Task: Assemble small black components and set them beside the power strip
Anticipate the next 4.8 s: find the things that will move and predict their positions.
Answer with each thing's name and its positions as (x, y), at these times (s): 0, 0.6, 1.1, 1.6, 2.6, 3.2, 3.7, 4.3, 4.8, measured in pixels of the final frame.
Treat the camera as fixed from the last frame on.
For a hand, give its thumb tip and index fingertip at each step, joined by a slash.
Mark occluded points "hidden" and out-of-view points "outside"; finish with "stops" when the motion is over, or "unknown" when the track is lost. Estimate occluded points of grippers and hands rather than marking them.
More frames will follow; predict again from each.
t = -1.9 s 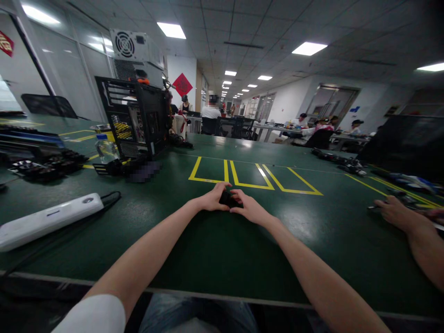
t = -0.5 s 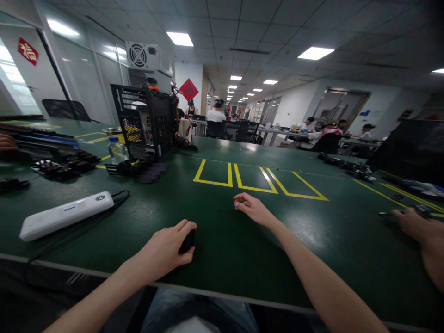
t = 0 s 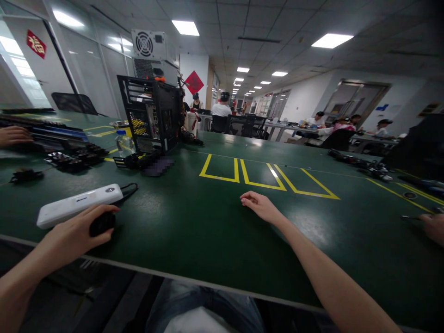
small black component: (103, 224) (104, 228) (219, 194) (234, 198) stops
left hand: (112, 223)/(117, 210) (116, 230)/(122, 218) (222, 203)/(225, 188) (238, 208)/(241, 187) stops
right hand: (244, 201)/(241, 199) (244, 202)/(241, 201) (241, 199)/(239, 199) (238, 195)/(237, 191) stops

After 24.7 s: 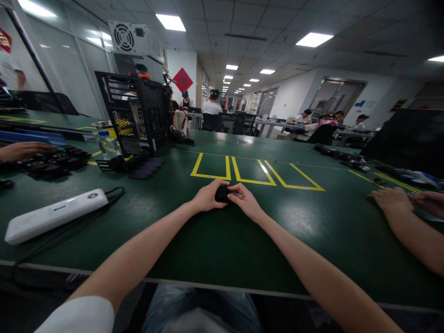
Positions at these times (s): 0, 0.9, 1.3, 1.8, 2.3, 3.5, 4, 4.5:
small black component: (222, 194) (221, 193) (222, 195) (230, 212) (149, 243) (227, 189) stops
left hand: (226, 205)/(229, 185) (223, 202)/(224, 182) (223, 201)/(222, 182) (227, 225)/(241, 209) (155, 249)/(163, 230) (231, 197)/(234, 182) (231, 203)/(234, 182) (229, 201)/(233, 182)
right hand: (229, 197)/(230, 191) (228, 202)/(230, 193) (230, 205)/(230, 192) (235, 225)/(228, 194) (231, 205)/(227, 195) (232, 185)/(229, 185) (231, 192)/(231, 187) (232, 194)/(230, 184)

